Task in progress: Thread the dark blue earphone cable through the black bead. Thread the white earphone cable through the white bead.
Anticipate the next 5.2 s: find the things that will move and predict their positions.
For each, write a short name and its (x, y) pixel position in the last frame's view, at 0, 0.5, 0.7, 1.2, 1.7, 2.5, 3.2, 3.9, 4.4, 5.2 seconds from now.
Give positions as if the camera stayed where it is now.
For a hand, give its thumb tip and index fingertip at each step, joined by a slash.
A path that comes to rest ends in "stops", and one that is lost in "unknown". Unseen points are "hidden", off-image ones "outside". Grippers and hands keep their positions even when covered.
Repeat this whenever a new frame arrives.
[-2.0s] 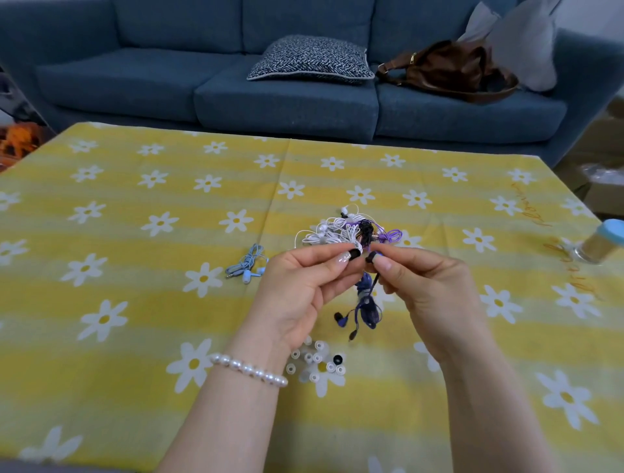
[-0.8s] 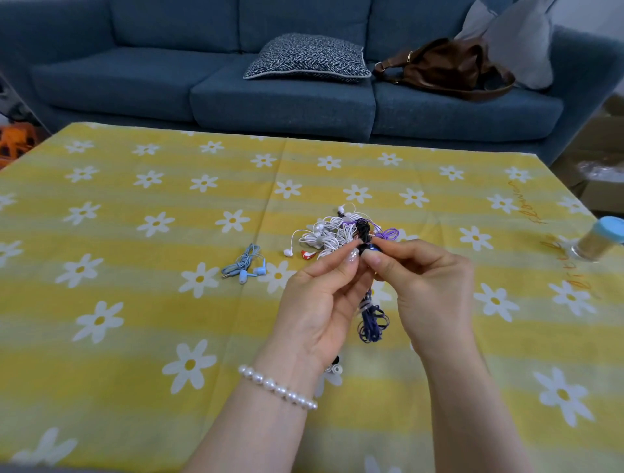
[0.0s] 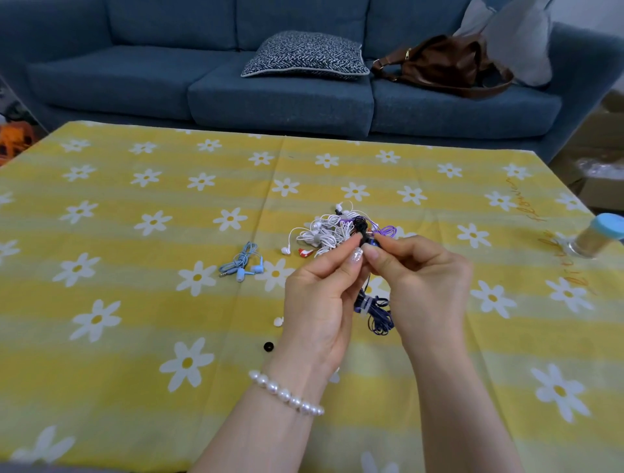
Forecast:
dark blue earphones: (374, 310) (379, 312) (372, 310) (367, 321) (364, 321) (371, 315) (362, 298) (235, 248) (243, 277) (228, 295)
black ear tip bead: (363, 243) (367, 251) (365, 253) (357, 247) (359, 251) (356, 254) (371, 232) hidden hidden hidden
left hand: (362, 258)/(369, 234) (362, 260)/(375, 245) (358, 262)/(373, 247) (357, 254)/(364, 245) (359, 257)/(366, 250) (357, 256)/(366, 256) (370, 328)/(367, 276) (243, 249)/(237, 239) (233, 263)/(215, 250) (300, 262)/(299, 251)
right hand: (361, 246)/(373, 239) (366, 259)/(373, 245) (364, 260)/(369, 248) (364, 248)/(357, 241) (360, 246)/(358, 247) (360, 248)/(355, 251) (381, 237)/(376, 234) (355, 247)/(350, 264) (372, 262)/(363, 263) (316, 250)/(318, 251)

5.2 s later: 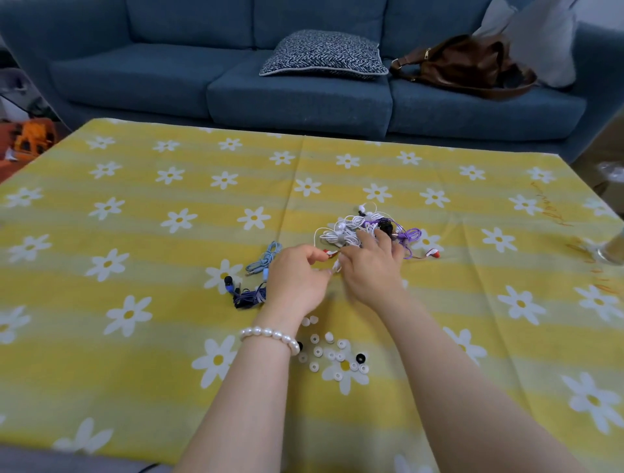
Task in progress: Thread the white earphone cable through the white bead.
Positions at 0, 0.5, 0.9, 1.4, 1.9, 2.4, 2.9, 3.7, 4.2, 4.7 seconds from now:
white earphones with grey tie: (363, 228) (377, 201) (382, 263) (447, 242) (382, 302) (410, 309) (408, 310) (442, 301) (437, 293) (428, 294)
left hand: (330, 263)/(328, 252) (336, 238)/(341, 252) (348, 207)/(400, 247) (380, 280)/(395, 276) (386, 266)/(396, 268) (390, 262)/(391, 269) (386, 258)/(391, 276) (328, 344)/(340, 331) (325, 333)/(345, 329) (340, 317)/(353, 303)
right hand: (341, 251)/(342, 252) (414, 206)/(395, 214) (406, 254)/(404, 258) (467, 251)/(474, 249) (414, 286)/(402, 292) (386, 281)/(385, 268) (383, 273)/(387, 278) (468, 229)/(459, 236) (468, 230)/(456, 234) (454, 237)/(447, 244)

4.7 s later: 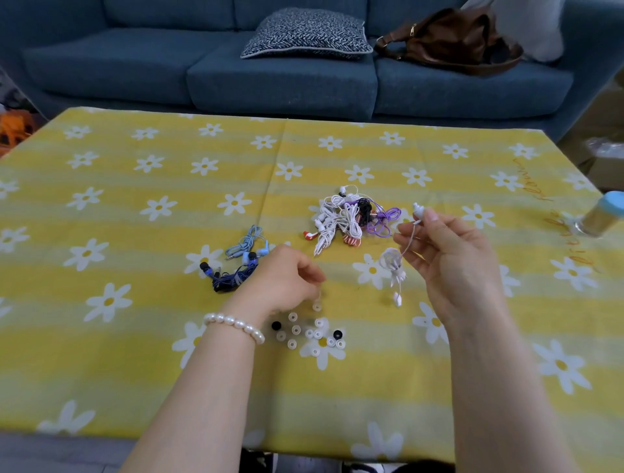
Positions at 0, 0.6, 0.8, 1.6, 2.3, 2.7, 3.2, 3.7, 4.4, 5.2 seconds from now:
white earphones with grey tie: (394, 267) (369, 274) (369, 281) (366, 272) (374, 274) (376, 271) (371, 278) (372, 283) (383, 266) (403, 252)
white ear tip bead: hidden (357, 226) (361, 224) (362, 225) (365, 228) (369, 225) (363, 228) (365, 226) (421, 193) (495, 185)
left hand: (316, 296)/(328, 281) (354, 237)/(362, 223) (361, 234)/(367, 222) (360, 233)/(365, 220) (361, 235)/(367, 222) (359, 232)/(371, 218) (361, 237)/(367, 225) (362, 231)/(375, 231) (360, 240)/(370, 251) (411, 301)/(424, 266)
right hand: (422, 211)/(414, 218) (370, 233)/(367, 234) (376, 232)/(369, 233) (379, 230)/(372, 230) (370, 230)/(371, 236) (375, 222)/(373, 223) (373, 224)/(366, 227) (375, 221)/(367, 225) (434, 196)/(412, 196) (493, 190)/(487, 184)

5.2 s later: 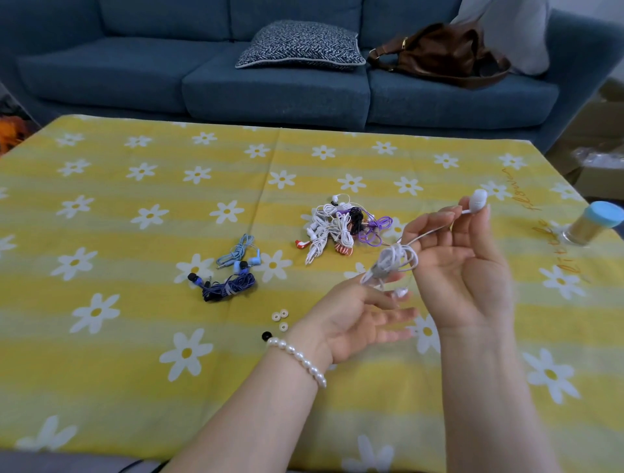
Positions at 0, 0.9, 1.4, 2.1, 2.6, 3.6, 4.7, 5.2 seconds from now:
white earphones with grey tie: (392, 262) (351, 302) (368, 287) (388, 304) (382, 307) (368, 295) (372, 287) (378, 286)
white ear tip bead: (479, 197) (393, 234) (375, 321) (410, 343) (401, 335) hidden hidden hidden
white ear tip bead: hidden (310, 333) (310, 333) (310, 333) (321, 309) (349, 240) (365, 246) (367, 245)
left hand: (401, 311)/(413, 276) (347, 238)/(345, 230) (368, 242)/(369, 235) (309, 276)/(309, 275) (309, 328)/(310, 316) (350, 248)/(355, 240) (364, 254)/(372, 246) (364, 254)/(372, 247)
right hand: (478, 201)/(472, 196) (402, 231)/(402, 236) (386, 233)/(383, 225) (371, 240)/(382, 232) (376, 236)/(381, 229) (382, 240)/(381, 237) (375, 224)/(383, 242) (375, 225)/(386, 241)

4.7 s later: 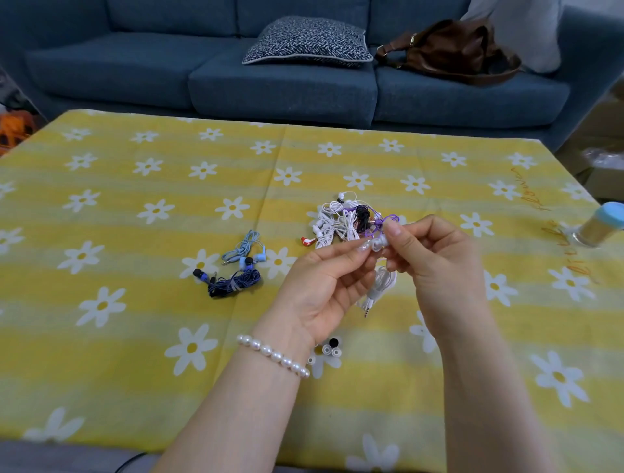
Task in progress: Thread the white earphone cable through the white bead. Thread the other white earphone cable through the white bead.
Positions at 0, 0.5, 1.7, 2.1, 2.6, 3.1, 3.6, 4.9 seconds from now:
white earphones with grey tie: (380, 285) (386, 284) (388, 280) (399, 288) (385, 282) (272, 230) (229, 235) (215, 275)
white ear tip bead: (374, 244) (376, 242) (384, 233) (386, 233) (423, 209) hidden hidden hidden
white earphones: hidden hidden hidden hidden hidden (339, 224) (339, 224) (363, 282)
left hand: (372, 252)/(380, 244) (372, 252)/(380, 244) (372, 243)/(386, 235) (380, 247)/(393, 230) (387, 306)/(379, 278) (271, 234)/(269, 231) (233, 232)/(224, 231) (339, 251)/(347, 239)
right hand: (385, 222)/(392, 239) (384, 222)/(396, 239) (400, 212)/(403, 234) (395, 214)/(406, 237) (446, 198)/(432, 211) (379, 228)/(361, 233) (337, 251)/(345, 235) (396, 258)/(395, 290)

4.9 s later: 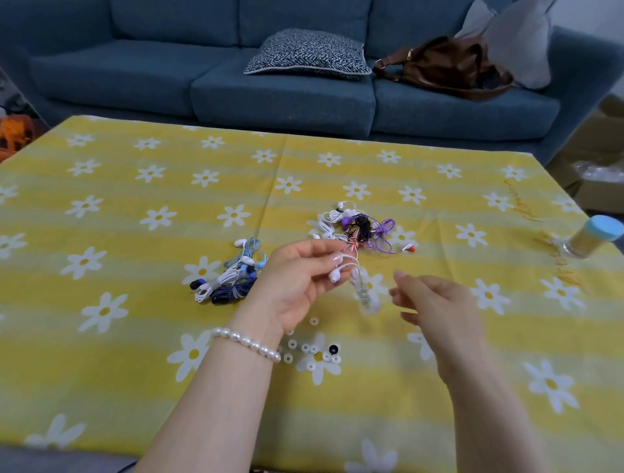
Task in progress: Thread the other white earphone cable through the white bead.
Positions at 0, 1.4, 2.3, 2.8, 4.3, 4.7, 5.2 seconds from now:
white earphones: (363, 291) (368, 282) (379, 296) (373, 300) (374, 299) (371, 296) (369, 303)
white ear tip bead: (282, 320) (282, 320) (314, 286) (357, 250) (362, 252) (363, 247) (360, 252)
left hand: (341, 260)/(348, 249) (285, 287)/(296, 289) (314, 290)/(316, 281) (351, 262)/(361, 245) (361, 256)/(359, 246) (351, 247)/(353, 237) (361, 257)/(362, 252)
right hand: (396, 268)/(394, 299) (368, 241)/(358, 253) (377, 242)/(373, 264) (382, 249)/(372, 268) (371, 253)/(365, 267) (372, 248)/(367, 269) (366, 252)/(362, 273)

